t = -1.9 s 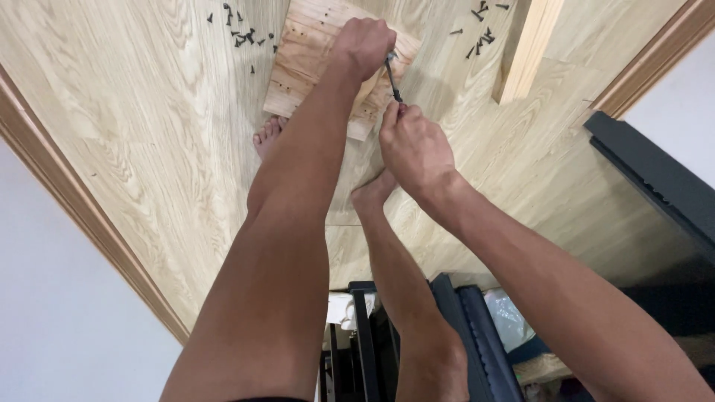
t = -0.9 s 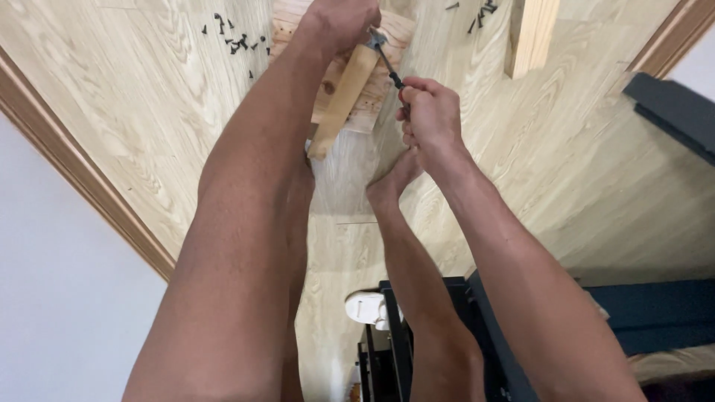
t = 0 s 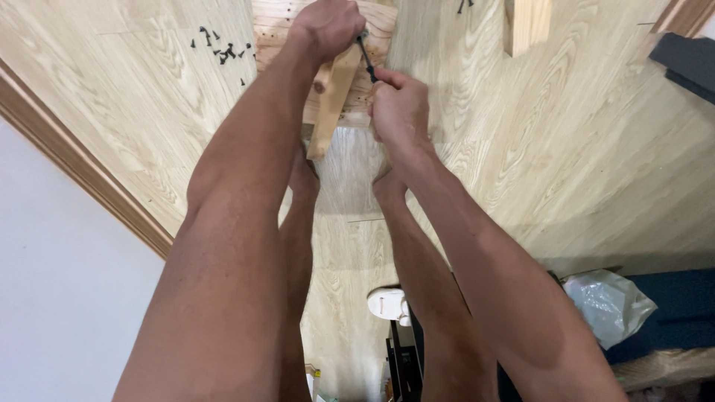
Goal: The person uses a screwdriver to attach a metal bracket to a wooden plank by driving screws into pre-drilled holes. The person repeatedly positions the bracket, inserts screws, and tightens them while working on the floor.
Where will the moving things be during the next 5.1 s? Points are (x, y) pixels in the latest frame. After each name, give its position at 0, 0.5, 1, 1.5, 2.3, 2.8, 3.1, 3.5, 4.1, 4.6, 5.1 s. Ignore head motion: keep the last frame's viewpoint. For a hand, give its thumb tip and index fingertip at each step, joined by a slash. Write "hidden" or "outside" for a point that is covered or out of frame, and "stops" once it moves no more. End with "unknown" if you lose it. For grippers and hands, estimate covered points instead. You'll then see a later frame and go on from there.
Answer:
screwdriver with red handle: (373, 77) (386, 94) (458, 116) (463, 94) (371, 129) (368, 127) (373, 123) (375, 98) (361, 78) (352, 60) (369, 67)
wooden plank with metal bracket: (334, 95) (338, 84) (338, 84) (338, 84) (338, 84) (338, 84) (338, 84) (339, 48) (333, 44) (322, 109) (322, 109)
small black screw: hidden hidden hidden hidden (316, 69) (324, 64) (334, 61) (346, 39) (344, 36) hidden hidden
left hand: (345, 29)/(343, 35) (329, 29)/outside outside/(415, 17) outside (310, 61)/(315, 58) (318, 60)/(318, 55) (328, 58)/(332, 56) (338, 43)/(348, 42) (337, 43)/(346, 39) (344, 36)/(364, 36) (374, 45)/(386, 40)
right hand: (381, 86)/(376, 70) (396, 110)/(392, 101) (453, 144)/(452, 133) (461, 124)/(460, 113) (381, 158)/(388, 139) (378, 154)/(380, 140) (385, 149)/(381, 142) (380, 130)/(389, 111) (366, 110)/(373, 90) (360, 72)/(377, 89) (374, 98)/(361, 74)

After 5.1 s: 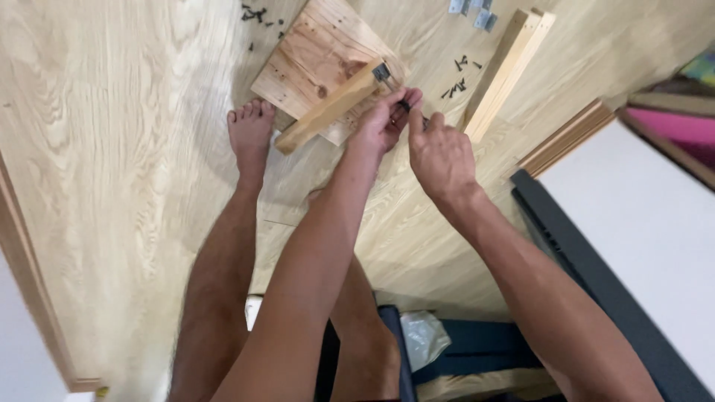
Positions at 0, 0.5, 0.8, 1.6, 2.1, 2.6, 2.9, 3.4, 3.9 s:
right hand: (423, 135)/(424, 114) (408, 148)/(409, 119) (418, 117)/(432, 104) (410, 108)/(406, 110) (399, 136)/(407, 116) (406, 121)/(416, 109) (406, 138)/(414, 119) (394, 130)/(401, 119) (417, 105)/(418, 104)

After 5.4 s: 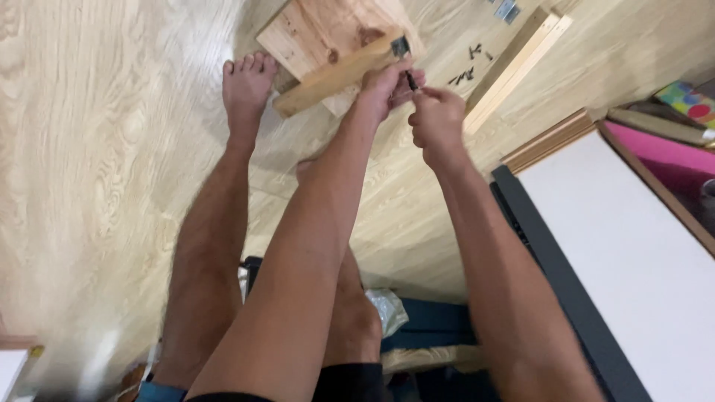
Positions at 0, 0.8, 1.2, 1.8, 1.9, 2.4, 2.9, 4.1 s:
left hand: (405, 64)/(411, 74) (405, 66)/(414, 74) (413, 66)/(416, 70) (413, 70)/(419, 74) (417, 65)/(421, 70) (406, 66)/(414, 70) (408, 71)/(416, 73) (393, 55)/(397, 72)
right hand: (421, 96)/(429, 87) (404, 114)/(416, 105) (432, 95)/(423, 96) (418, 119)/(430, 91) (417, 108)/(429, 92) (432, 98)/(423, 102) (412, 113)/(417, 101) (406, 103)/(413, 85)

